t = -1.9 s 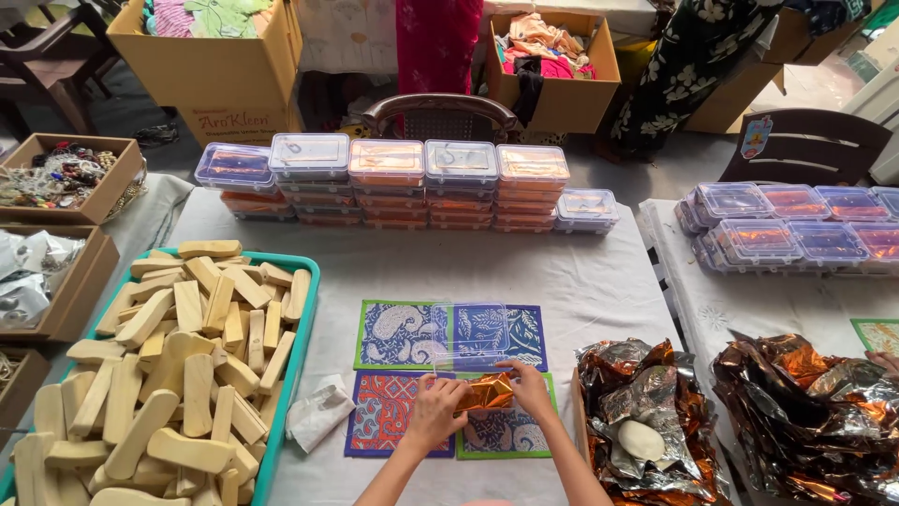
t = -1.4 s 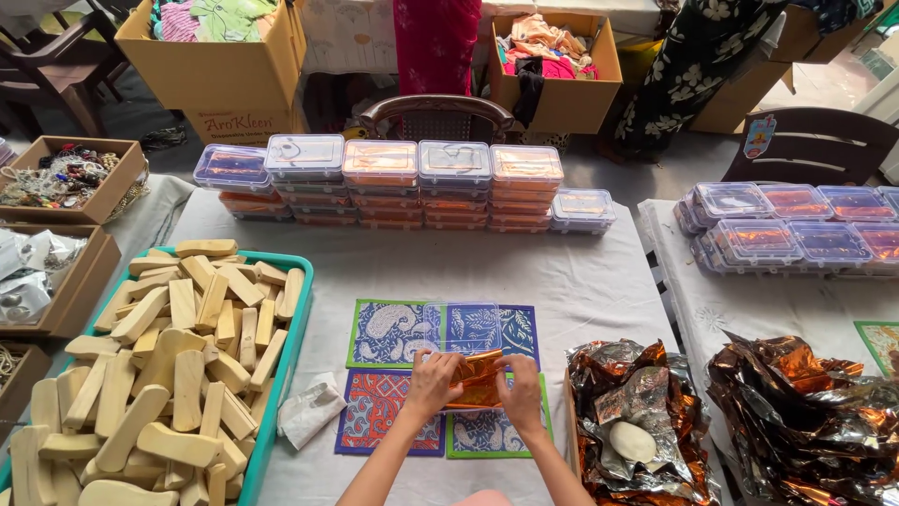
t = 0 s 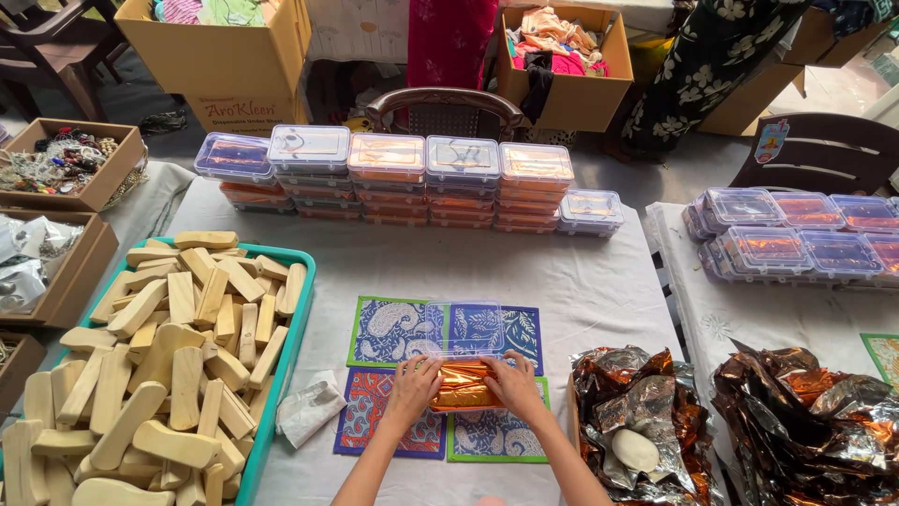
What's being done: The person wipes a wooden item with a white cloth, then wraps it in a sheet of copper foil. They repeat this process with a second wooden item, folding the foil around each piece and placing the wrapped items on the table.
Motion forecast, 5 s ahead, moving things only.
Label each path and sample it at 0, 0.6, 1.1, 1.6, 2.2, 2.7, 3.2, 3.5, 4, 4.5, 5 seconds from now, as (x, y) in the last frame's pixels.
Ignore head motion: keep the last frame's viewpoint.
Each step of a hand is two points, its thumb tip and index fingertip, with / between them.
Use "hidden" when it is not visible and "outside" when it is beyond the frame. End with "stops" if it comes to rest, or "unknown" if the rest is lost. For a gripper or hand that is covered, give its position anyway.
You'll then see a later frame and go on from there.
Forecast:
left hand: (442, 377)/(441, 358) (433, 382)/(430, 368) (423, 365)/(418, 359) (422, 385)/(422, 380) (434, 395)/(428, 389) (443, 391)/(427, 377) (453, 406)/(452, 380) (454, 410)/(451, 380) (453, 410)/(450, 380) stops
right hand: (486, 378)/(481, 355) (500, 377)/(491, 353) (505, 351)/(508, 331) (514, 344)/(504, 329) (499, 379)/(505, 354) (497, 382)/(505, 355) (491, 397)/(488, 372) (484, 407)/(488, 372) stops

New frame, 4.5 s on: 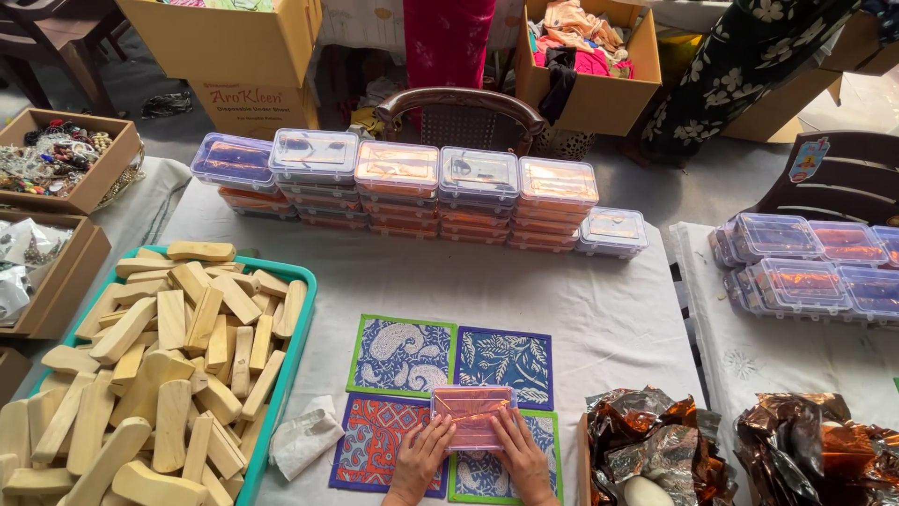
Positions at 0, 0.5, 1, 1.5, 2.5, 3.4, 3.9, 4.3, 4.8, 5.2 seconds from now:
white cloth: (305, 437) (305, 437) (305, 437) (363, 417) (477, 415) (458, 413) (495, 402) (491, 431) (467, 412) (514, 406)
left hand: (450, 450)/(453, 422) (449, 450)/(453, 422) (410, 435)/(371, 399) (360, 419)/(360, 419) (441, 446)/(424, 412) (435, 449)/(426, 418) stops
right hand: (493, 449)/(492, 415) (491, 449)/(492, 416) (471, 459)/(499, 421) (482, 461)/(499, 432) (450, 414)/(472, 384) (435, 417)/(447, 383) (463, 401)/(482, 371) (470, 437)/(483, 405) (437, 415)/(452, 382) (486, 409)/(507, 381)

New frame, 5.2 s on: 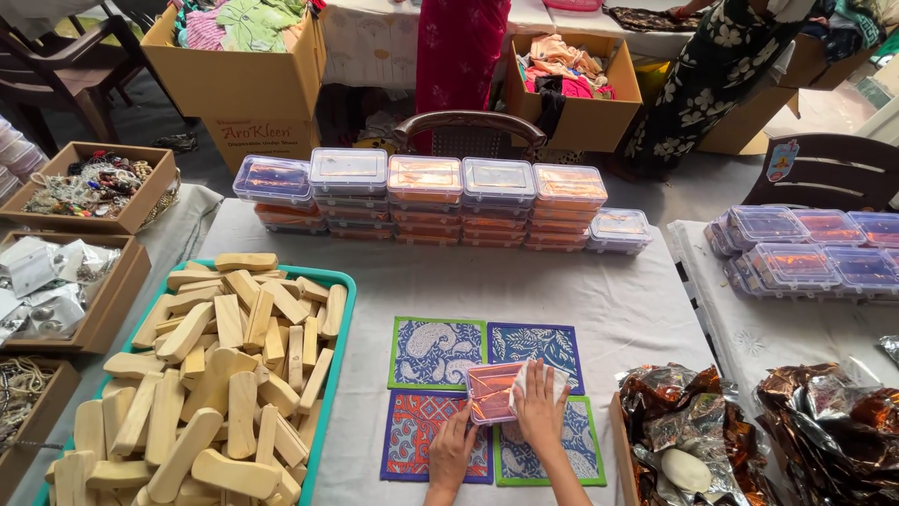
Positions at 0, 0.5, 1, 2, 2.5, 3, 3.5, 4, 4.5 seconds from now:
white cloth: (541, 385) (520, 408) (511, 402) (536, 396) (506, 410) (449, 452) (360, 441) stops
left hand: (477, 426)/(469, 399) (478, 427)/(467, 399) (479, 425)/(467, 400) (475, 424)/(466, 399) (474, 421)/(466, 400) (439, 435)/(438, 430) (407, 439)/(365, 436) (487, 413)/(471, 403) (488, 415)/(463, 407)
right hand: (516, 389)/(533, 361) (499, 416)/(505, 385) (484, 406)/(495, 373) (509, 399)/(522, 368) (491, 430)/(478, 400) (445, 482)/(446, 447) (524, 418)/(548, 394) (511, 433)/(527, 403) (530, 429)/(572, 427)

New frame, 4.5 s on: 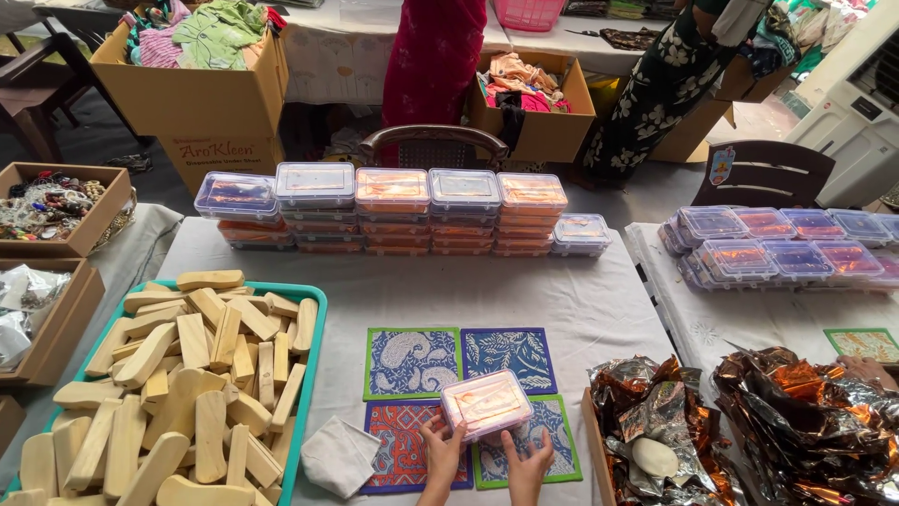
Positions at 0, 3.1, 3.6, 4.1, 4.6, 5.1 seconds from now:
clear lidded box with copper foil contents: (486, 403) (576, 208) (577, 211) (584, 210) (601, 202) (601, 202)
white cloth: (339, 455) (339, 455) (339, 455) (339, 455) (339, 455) (361, 435)
right hand: (506, 432)/(546, 427) (595, 215)/(601, 218) (598, 217)/(604, 217) (614, 213)/(622, 224) (546, 278)/(544, 261) (491, 452)/(488, 420)

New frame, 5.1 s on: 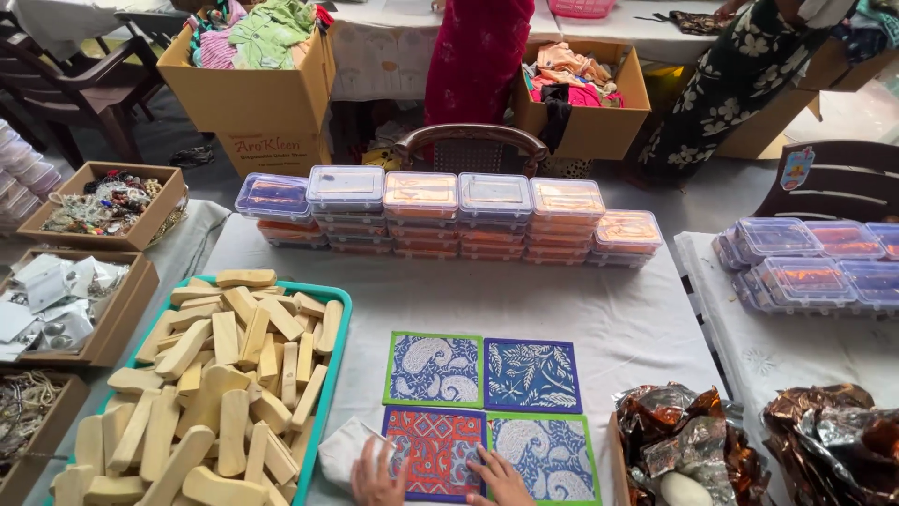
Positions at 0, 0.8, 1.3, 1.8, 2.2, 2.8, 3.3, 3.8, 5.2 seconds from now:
white cloth: (351, 453) (469, 456) (484, 460) (496, 450) (464, 445) (488, 419) (492, 422) (487, 424) (550, 439)
curved pale wooden block: hidden (134, 484) (134, 484) (134, 484) (134, 484) (134, 484) (146, 489) (182, 421) (447, 427)
narrow pale wooden block: (233, 432) (233, 432) (233, 432) (233, 432) (233, 432) (233, 432) (233, 432) (216, 424) (489, 409)
left hand: (405, 456)/(387, 435) (437, 452)/(448, 449) (459, 445)/(470, 437) (483, 449)/(485, 432) (447, 428)/(445, 417) (386, 491)/(388, 472) (234, 444)/(181, 434) (232, 434)/(192, 422) (501, 423)/(483, 392)
right hand: (467, 499)/(469, 461) (489, 443)/(486, 433) (516, 440)/(511, 436) (496, 438)/(497, 427) (490, 437)/(484, 436) (479, 460)/(459, 425) (470, 459)/(461, 427) (464, 462)/(458, 429) (567, 439)/(567, 415)

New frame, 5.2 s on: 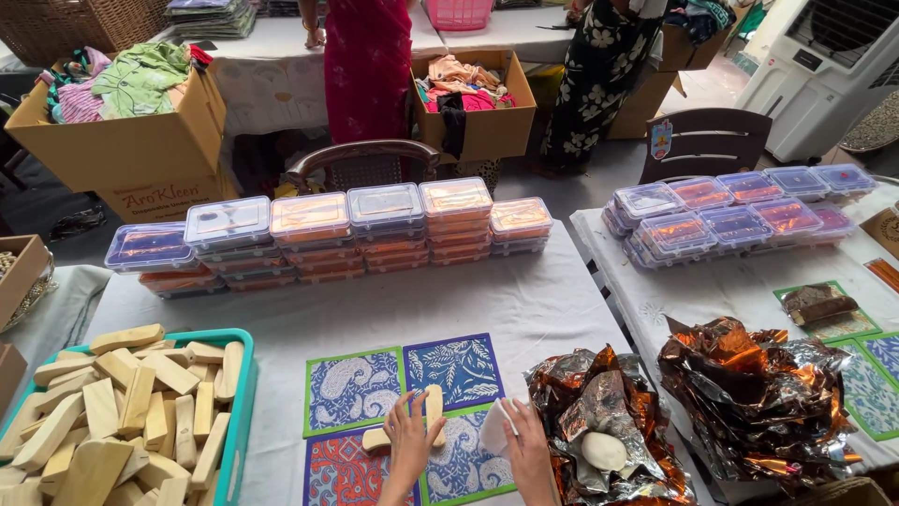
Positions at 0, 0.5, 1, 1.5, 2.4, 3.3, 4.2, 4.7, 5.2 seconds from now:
white cloth: (496, 427) (467, 448) (451, 449) (454, 421) (441, 453) (451, 459) (430, 462) (419, 471) (435, 474)
empty clear plastic box: hidden hidden hidden (770, 280) (770, 280) (330, 306) (161, 455) outside outside
left hand: (445, 421)/(424, 395) (468, 428)/(458, 418) (421, 432)/(419, 433) (431, 411)/(431, 408) (405, 467)/(405, 457) (348, 333)/(313, 301) (213, 504)/(176, 486) unknown
right hand: (506, 421)/(504, 399) (469, 428)/(457, 410) (473, 449)/(465, 421) (488, 395)/(487, 380) (458, 423)/(455, 405) (474, 459)/(479, 453) (449, 445)/(450, 436) (442, 448)/(441, 440) (452, 458)/(452, 450)

